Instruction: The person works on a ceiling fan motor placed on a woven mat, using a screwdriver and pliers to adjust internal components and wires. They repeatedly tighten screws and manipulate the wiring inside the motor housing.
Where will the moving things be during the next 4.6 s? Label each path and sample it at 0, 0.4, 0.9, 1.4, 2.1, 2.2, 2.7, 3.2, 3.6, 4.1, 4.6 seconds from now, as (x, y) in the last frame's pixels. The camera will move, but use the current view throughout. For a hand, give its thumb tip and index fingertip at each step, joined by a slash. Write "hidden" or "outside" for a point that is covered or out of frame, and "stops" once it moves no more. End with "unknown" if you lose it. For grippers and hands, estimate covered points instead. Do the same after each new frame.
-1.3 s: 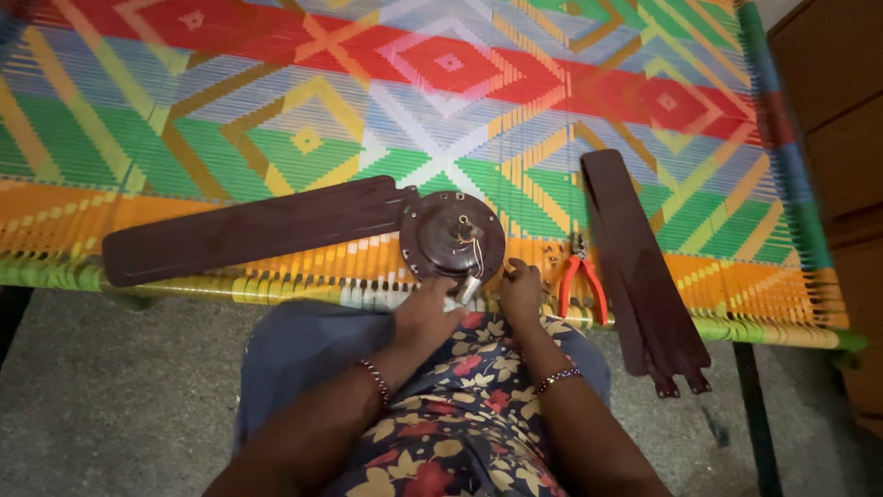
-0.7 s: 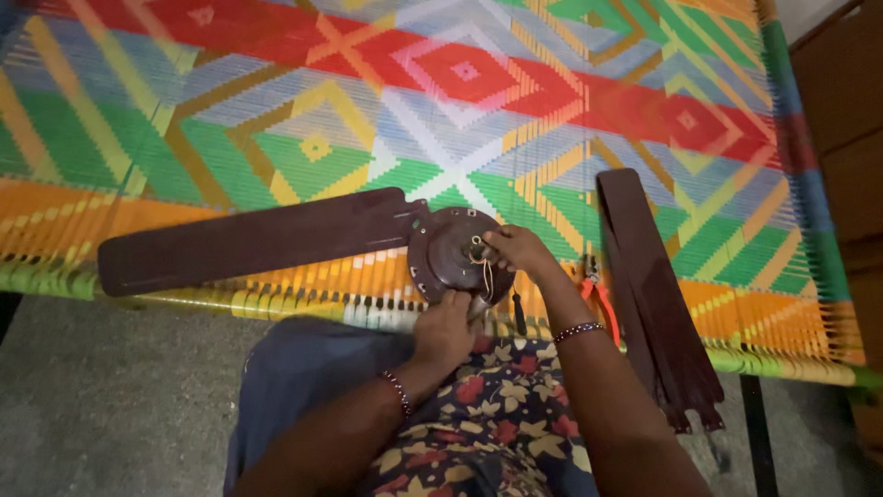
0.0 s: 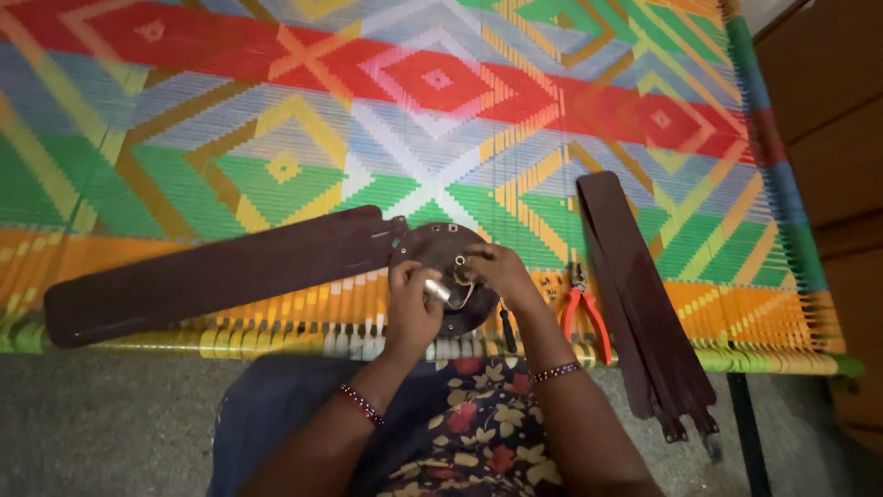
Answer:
silver cylindrical capacitor with wires: (437, 290) (434, 275) (436, 264) (445, 259) stops
left hand: (431, 296)/(437, 275) (437, 282)/(426, 252) (435, 268)/(425, 242) (447, 270)/(440, 234) (444, 273)/(441, 239) (443, 273)/(444, 240) (438, 275)/(446, 248) (439, 269)/(444, 246) (437, 270)/(448, 249) (438, 273)/(455, 246) (426, 270)/(426, 256)

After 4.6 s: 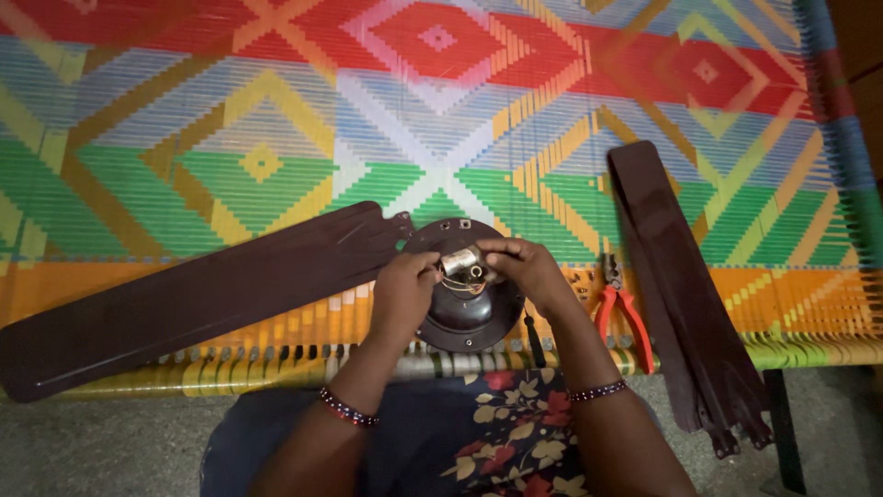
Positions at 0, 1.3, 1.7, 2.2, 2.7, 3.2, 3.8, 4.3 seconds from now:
silver cylindrical capacitor with wires: (459, 260) (471, 256) (471, 256) (473, 259) (474, 260) (482, 266) stops
left hand: (437, 272)/(436, 255) (444, 282)/(451, 246) (444, 271)/(452, 243) (449, 270)/(456, 244) (446, 271)/(452, 246) (433, 262)/(438, 238) (446, 274)/(459, 255) (434, 266)/(456, 249)
right hand: (488, 258)/(480, 247) (491, 266)/(482, 240) (488, 268)/(478, 240) (494, 260)/(485, 242) (495, 263)/(488, 250) (504, 269)/(498, 254) (499, 281)/(504, 256) (491, 302)/(511, 244)

